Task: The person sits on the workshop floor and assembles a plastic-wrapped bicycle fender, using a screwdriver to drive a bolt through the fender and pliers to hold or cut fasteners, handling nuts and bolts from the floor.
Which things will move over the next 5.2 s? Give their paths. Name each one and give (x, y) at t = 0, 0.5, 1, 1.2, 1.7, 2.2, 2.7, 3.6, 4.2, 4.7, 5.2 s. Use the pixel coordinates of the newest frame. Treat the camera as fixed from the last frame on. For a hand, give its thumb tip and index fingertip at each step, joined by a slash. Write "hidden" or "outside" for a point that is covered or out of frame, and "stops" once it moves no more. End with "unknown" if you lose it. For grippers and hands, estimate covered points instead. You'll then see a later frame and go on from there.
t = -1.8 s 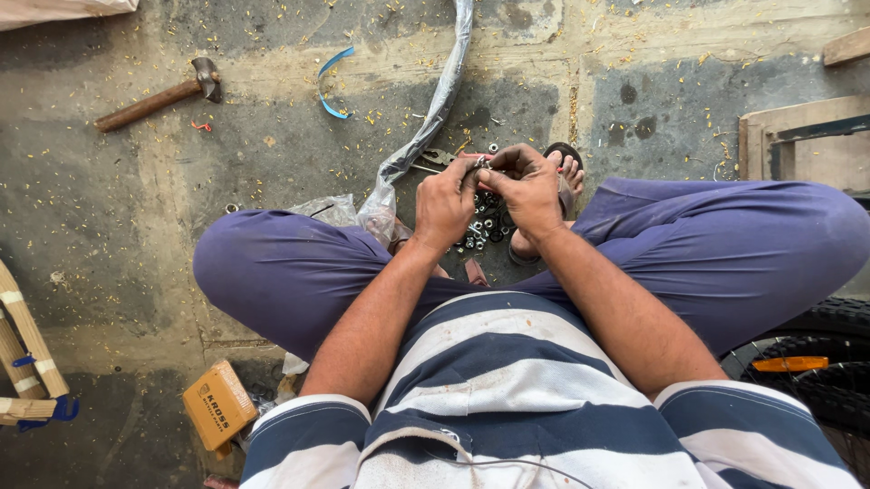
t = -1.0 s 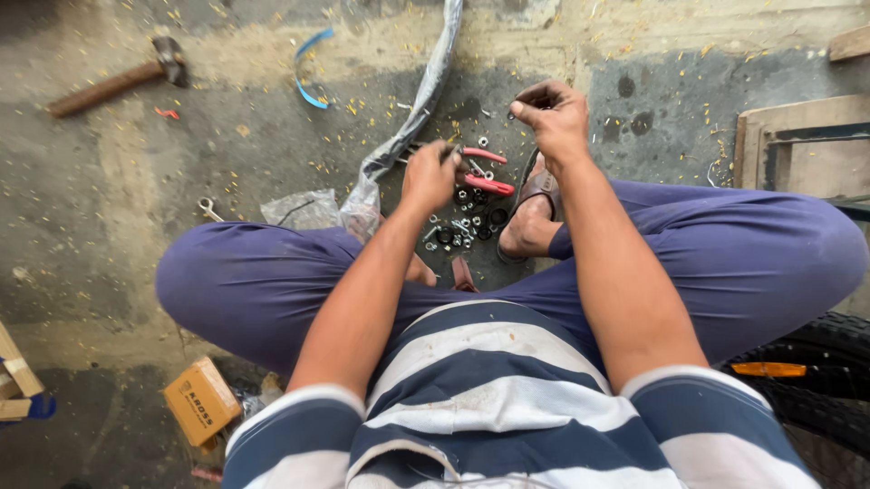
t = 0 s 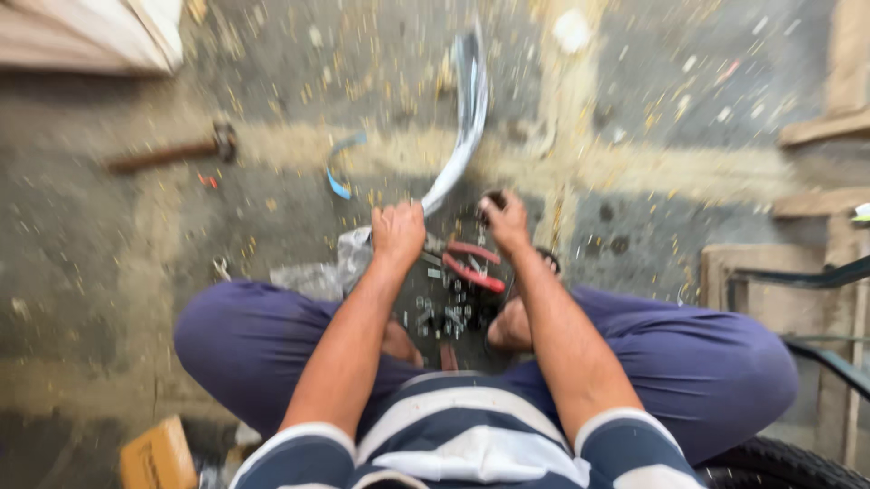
plastic-wrapped black bicycle fender: (443, 183) (448, 198) (404, 231) (445, 202) (419, 194) (428, 194) (431, 200) (322, 331) (319, 292) (336, 248) (400, 196)
small bolt with metal clip: hidden hidden hidden hidden (488, 227) (440, 228) (438, 226) hidden hidden hidden hidden
left hand: (417, 211)/(418, 212) (428, 229)/(425, 223) (195, 46)/(192, 25) (255, 184)/(198, 144) (404, 197)/(405, 181) (404, 211)/(423, 211) (410, 227)/(428, 212) (317, 349)/(314, 330) (335, 330)/(328, 311) (352, 294)/(345, 274) (396, 243)/(400, 227)
right hand: (475, 187)/(475, 180) (421, 246)/(421, 231) (431, 263)/(426, 256) (460, 264)/(456, 253) (491, 233)/(486, 213) (446, 236)/(449, 227) (439, 230)/(458, 217) (479, 221)/(491, 219) (363, 251)/(352, 238) (354, 269)/(339, 238) (409, 252)/(409, 201)

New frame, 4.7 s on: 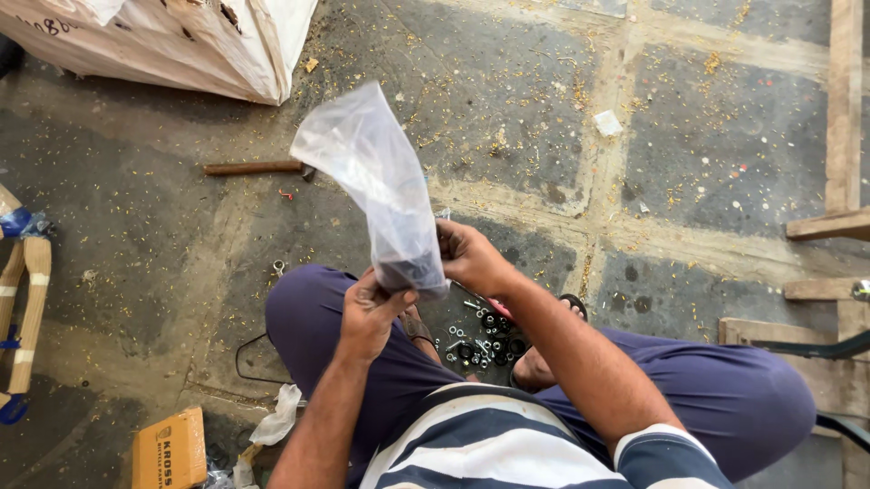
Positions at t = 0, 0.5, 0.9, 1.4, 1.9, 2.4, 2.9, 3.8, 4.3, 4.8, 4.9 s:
plastic-wrapped black bicycle fender: (405, 251) (470, 215) (496, 212) (502, 213) (497, 219) (496, 218) (490, 213) stops
left hand: (414, 292)/(409, 275) (464, 249)/(467, 238) (473, 242)/(481, 241) (484, 248)/(487, 232) (483, 255)/(487, 237) (487, 260)/(489, 233) (490, 250)/(489, 232) (493, 248)/(490, 229) stops
right hand: (422, 268)/(413, 240) (475, 257)/(479, 216) (492, 244)/(504, 201) (499, 244)/(509, 204) (495, 248)/(505, 208) (493, 247)/(500, 212) (492, 244)/(519, 221) (499, 243)/(513, 227) stops

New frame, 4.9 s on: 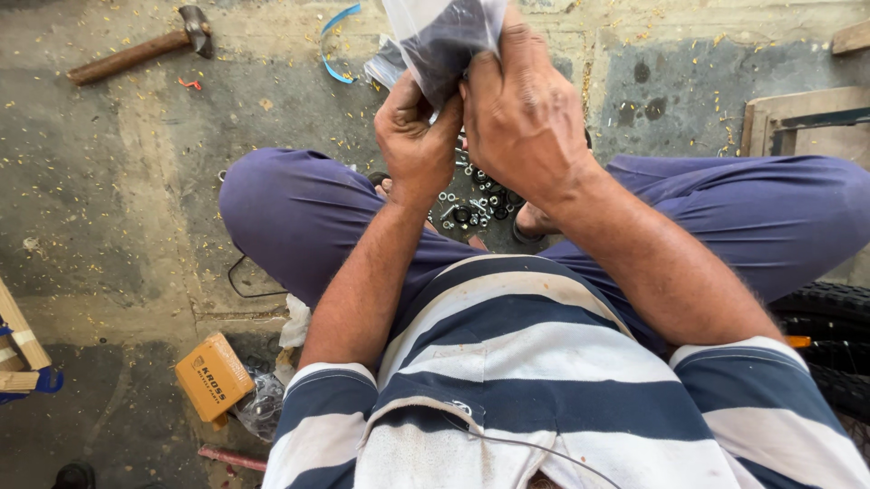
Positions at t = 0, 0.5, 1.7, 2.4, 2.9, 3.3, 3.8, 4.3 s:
plastic-wrapped black bicycle fender: (446, 43) (344, 43) outside outside outside outside (353, 1) (362, 4)
red-handled screwdriver: (476, 161) (476, 161) (506, 128) (478, 131) (485, 128) (496, 153) (493, 134) (504, 141)
small bolt with metal clip: hidden (346, 42) (343, 32) (368, 24) (377, 19) (382, 27) (377, 30) (384, 31)
left hand: (459, 89)/(450, 61) (372, 58)/(334, 32) (358, 26)/(326, 9) (379, 16)/(351, 11) (387, 15)/(361, 13) (387, 22)/(359, 16) (388, 28)/(358, 14) (388, 31)/(362, 27)
right hand: (465, 82)/(480, 58) (457, 136)/(462, 119) (482, 136)/(478, 120) (557, 198)/(552, 161) (554, 206)/(552, 168) (553, 205)/(548, 174) (556, 198)/(572, 154) (563, 198)/(566, 161)

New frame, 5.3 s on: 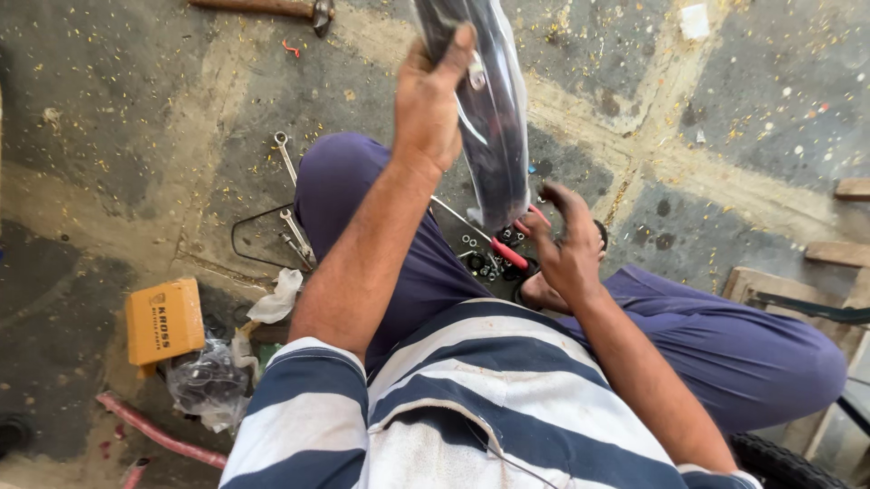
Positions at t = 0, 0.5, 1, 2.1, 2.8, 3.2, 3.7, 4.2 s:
plastic-wrapped black bicycle fender: (487, 109) (488, 105) (571, 121) (580, 94) (528, 94) (528, 109) (540, 122) (535, 124)
black U-shaped wire fender stay: (245, 238) (245, 238) (250, 234) outside (580, 71) (538, 56) (551, 84) (545, 106)
small bolt with metal clip: (476, 73) hidden hidden hidden (527, 60) (530, 71) (545, 81) (543, 96)
left hand: (466, 40)/(469, 43) (472, 52)/(472, 44) (252, 186)/(223, 213) outside (528, 79)/(545, 55) (501, 95)/(501, 89) (512, 102)/(506, 86) (546, 72)/(533, 50)
right hand: (521, 220)/(550, 184) (488, 191)/(528, 144) (532, 196)/(586, 150) (536, 191)/(586, 167) (512, 187)/(571, 137) (533, 170)/(559, 133) (577, 72)/(573, 49) (564, 106)/(579, 107)

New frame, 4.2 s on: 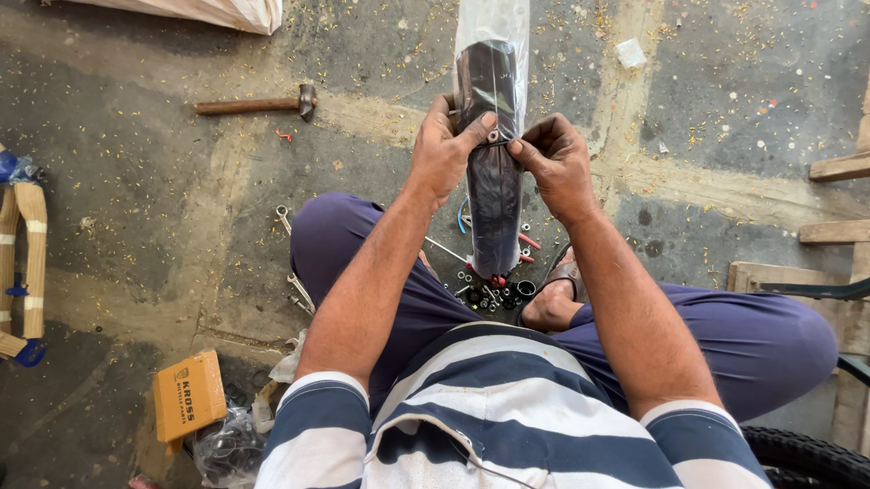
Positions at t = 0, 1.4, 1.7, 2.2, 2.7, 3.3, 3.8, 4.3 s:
plastic-wrapped black bicycle fender: (492, 160) (528, 179) (528, 189) (526, 186) (504, 183) stops
black U-shaped wire fender stay: (492, 144) hidden (558, 232) (532, 204) (503, 172) (509, 174) (509, 179) (505, 182)
small bolt with metal clip: (493, 136) hidden hidden hidden (500, 151) (503, 162) (507, 167) (509, 172)
left hand: (489, 117)/(477, 101) (529, 108)/(557, 81) (556, 124)/(534, 113) (547, 123)/(556, 110) (495, 163)/(480, 139) (500, 179)/(483, 160) (500, 185)/(486, 170) (504, 195)/(505, 154)
right hand: (513, 141)/(528, 140) (556, 119)/(565, 117) (560, 123)/(546, 120) (567, 136)/(570, 140) (525, 176)/(547, 173) (518, 176)/(541, 180) (521, 183)/(542, 185) (530, 185)/(551, 186)

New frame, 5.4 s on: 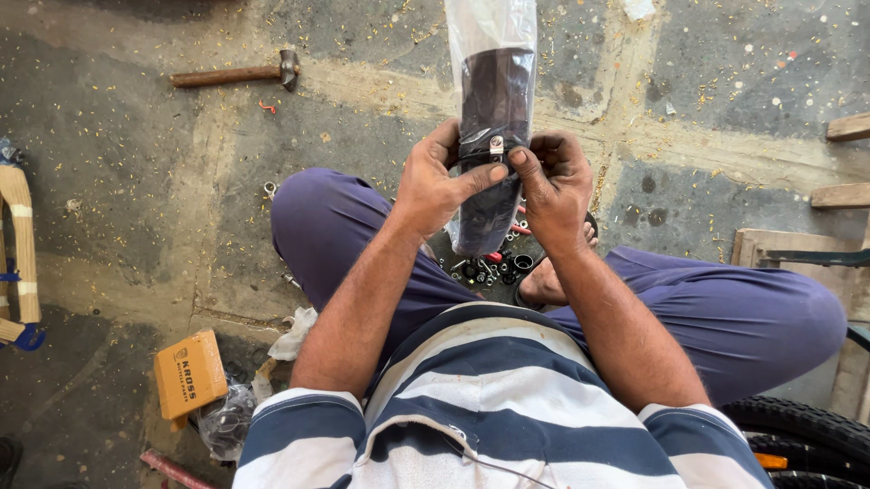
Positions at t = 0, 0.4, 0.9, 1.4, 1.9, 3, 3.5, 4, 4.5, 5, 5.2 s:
plastic-wrapped black bicycle fender: (492, 152) (491, 151) (491, 148) (490, 147) (459, 117) (450, 50) (452, 50) (453, 51) (462, 56) (456, 54) (455, 55)
black U-shaped wire fender stay: (487, 151) (486, 151) (486, 149) (484, 149) (516, 112) (464, 86) (451, 97) stops
small bolt with metal clip: (496, 147) (495, 147) (495, 143) (494, 142) hidden (460, 82) (465, 86) (465, 86) (474, 91) (470, 88) hidden
left hand: (501, 171)/(491, 141) (500, 171)/(489, 139) (501, 166)/(490, 127) (499, 167)/(494, 133) (463, 114)/(446, 92) (465, 97)/(455, 67) (466, 98)/(456, 72) (463, 102)/(456, 68) (469, 107)/(465, 77) (464, 100)/(460, 79) (465, 101)/(461, 78)
right hand: (518, 153)/(530, 146) (516, 151)/(527, 146) (514, 148)/(527, 141) (514, 145)/(525, 140) (573, 131)/(580, 132) (492, 125)/(493, 112) (472, 108)/(474, 96) (477, 102)/(482, 92) (480, 105)/(485, 96) (470, 101)/(475, 89) (469, 101)/(478, 88)

